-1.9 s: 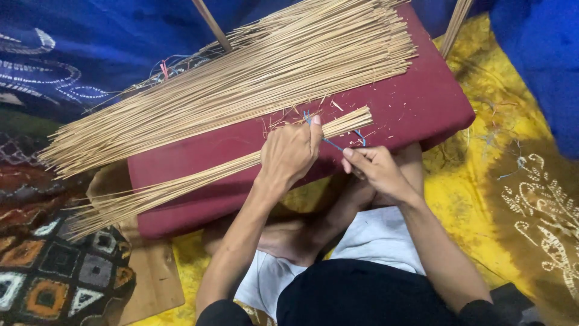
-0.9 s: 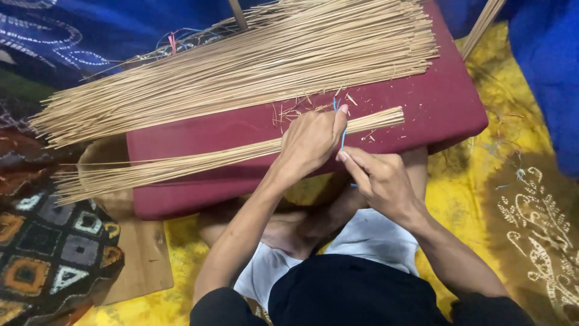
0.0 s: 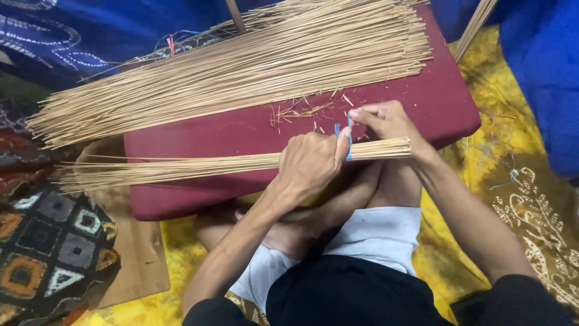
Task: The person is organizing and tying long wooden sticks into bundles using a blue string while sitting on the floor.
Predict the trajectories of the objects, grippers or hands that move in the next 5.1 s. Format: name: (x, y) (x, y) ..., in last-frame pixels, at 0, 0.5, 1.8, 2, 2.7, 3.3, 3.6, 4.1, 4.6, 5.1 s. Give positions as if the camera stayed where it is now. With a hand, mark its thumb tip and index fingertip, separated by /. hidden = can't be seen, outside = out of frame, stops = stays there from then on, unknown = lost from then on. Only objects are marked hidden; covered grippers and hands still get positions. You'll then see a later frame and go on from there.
small bundle of long wooden sticks: (235, 164) (225, 150) (222, 164) (222, 159) (209, 161) (214, 161) (214, 160) (212, 162) (210, 166) (205, 159)
blue string: (349, 145) (341, 122) (348, 146) (350, 135) (349, 149) (348, 148) (350, 144) (353, 141) (344, 141) (333, 134)
left hand: (348, 135)/(325, 163) (336, 105)/(324, 137) (345, 125)/(332, 158) (345, 113)/(334, 145) (344, 132)/(332, 153) (348, 140)/(350, 141) (347, 141)/(348, 146) (347, 135)/(347, 142) (340, 142)/(344, 122) (319, 140)/(320, 139)
right hand: (353, 117)/(355, 131) (350, 132)/(343, 134) (362, 121)/(356, 129) (361, 152)/(352, 154) (359, 182)/(355, 184) (368, 140)/(363, 158) (361, 138)/(356, 154) (345, 153)/(351, 143) (347, 142)/(347, 141) (342, 139)/(343, 139)

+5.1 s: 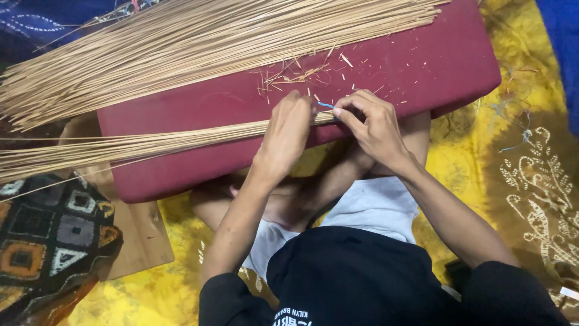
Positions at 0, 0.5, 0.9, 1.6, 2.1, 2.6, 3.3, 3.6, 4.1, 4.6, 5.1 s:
small bundle of long wooden sticks: (185, 139) (189, 134) (185, 140) (185, 145) (186, 146) (187, 146) (191, 144) (193, 143) (193, 149) stops
blue string: (327, 106) (338, 95) (329, 101) (327, 99) (332, 111) (332, 111) (335, 111) (338, 110) (333, 108) stops
left hand: (311, 113)/(313, 111) (334, 110)/(337, 109) (331, 112)/(332, 116) (325, 112)/(325, 116) (327, 109)/(323, 106) (325, 106)/(322, 105) (327, 108)/(326, 108) (331, 105)/(328, 104) (325, 109)/(324, 114) (323, 110)/(329, 110) (327, 104)/(327, 102)
right hand: (336, 111)/(337, 111) (339, 104)/(339, 103) (339, 114)/(334, 87) (331, 107)/(323, 101) (328, 103)/(326, 103) (329, 104)/(328, 94) (331, 101)/(329, 102) (334, 102)/(336, 104) (333, 107)/(336, 103) (334, 107)/(335, 106) (340, 108)/(350, 107)

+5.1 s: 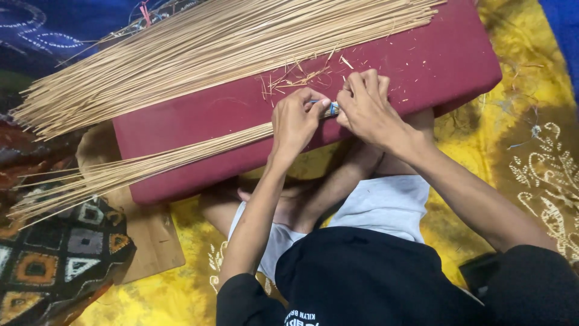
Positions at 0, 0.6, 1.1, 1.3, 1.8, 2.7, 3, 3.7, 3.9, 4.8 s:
small bundle of long wooden sticks: (196, 153) (190, 148) (193, 146) (193, 147) (190, 147) (191, 142) (190, 146) (195, 143) stops
blue string: (332, 109) (331, 109) (332, 105) (333, 105) (332, 103) (331, 97) stops
left hand: (325, 106)/(325, 103) (312, 83)/(312, 53) (326, 61)/(334, 54) (325, 59)/(333, 50) (325, 87)/(305, 78) (318, 64)/(314, 77) (309, 79)/(303, 95) (325, 93)/(333, 89) (325, 92)/(329, 89) (329, 95)/(330, 87)
right hand: (339, 109)/(348, 108) (336, 125)/(340, 116) (336, 124)/(345, 119) (338, 121)/(346, 116) (334, 115)/(348, 106) (336, 107)/(341, 105) (341, 98)/(342, 97) (341, 92)/(341, 94) (340, 91)/(340, 92) (330, 84)/(328, 80)

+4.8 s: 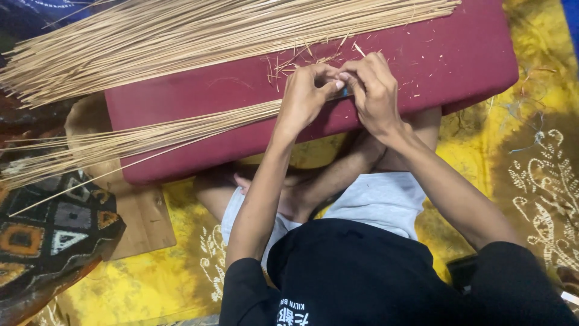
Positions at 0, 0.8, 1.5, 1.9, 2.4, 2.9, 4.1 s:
left hand: (341, 86)/(342, 78) (341, 86)/(342, 74) (334, 85)/(333, 82) (331, 83)/(333, 80) (329, 82)/(328, 82) (329, 87)/(329, 78) (332, 97)/(328, 97)
right hand: (344, 74)/(342, 71) (344, 78)/(365, 69) (345, 82)/(343, 78) (346, 77)/(342, 75) (343, 74)/(342, 75) (342, 74)/(337, 81) (346, 65)/(353, 68)

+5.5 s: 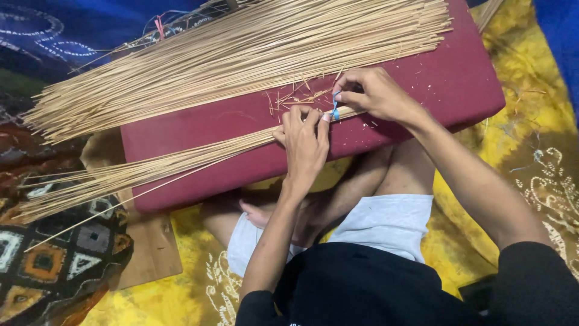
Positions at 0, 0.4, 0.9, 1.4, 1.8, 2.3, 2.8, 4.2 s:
small bundle of long wooden sticks: (199, 156) (198, 155) (198, 154) (199, 155) (198, 154) (194, 156) (194, 154) outside
blue string: (336, 112) (333, 113) (332, 113) (330, 114) (332, 114) (334, 114) (328, 115) (419, 112)
left hand: (327, 116)/(324, 121) (326, 117)/(324, 124) (315, 118)/(317, 128) (337, 122)/(325, 125) (334, 119)/(329, 124) (333, 120)/(332, 122) (304, 132)/(296, 114) (375, 91)/(372, 58)
right hand: (340, 104)/(341, 98) (339, 99)/(341, 96) (339, 98)/(340, 95) (333, 107)/(331, 96) (336, 106)/(336, 103) (336, 97)/(341, 97) (347, 102)/(344, 99) (398, 128)/(409, 99)

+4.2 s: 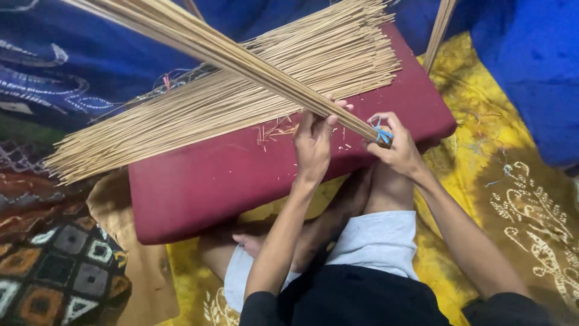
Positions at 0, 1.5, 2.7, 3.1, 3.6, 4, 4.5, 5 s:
small bundle of long wooden sticks: (226, 56) (492, 34) (468, 31) stops
blue string: (383, 135) (461, 97) hidden hidden hidden hidden hidden hidden
left hand: (337, 117)/(331, 93) (455, 22)/outside (446, 37)/(443, 20) (415, 65)/(422, 61) (284, 130)/(290, 118) (202, 143)/(202, 133) (192, 130)/(188, 120) (164, 156)/(157, 163)
right hand: (368, 150)/(373, 125) (452, 100)/(453, 98) (461, 82)/(482, 62) (464, 70)/(462, 65) (341, 106)/(340, 95) (280, 103)/(277, 97) (270, 94)/(271, 94) (316, 86)/(336, 86)

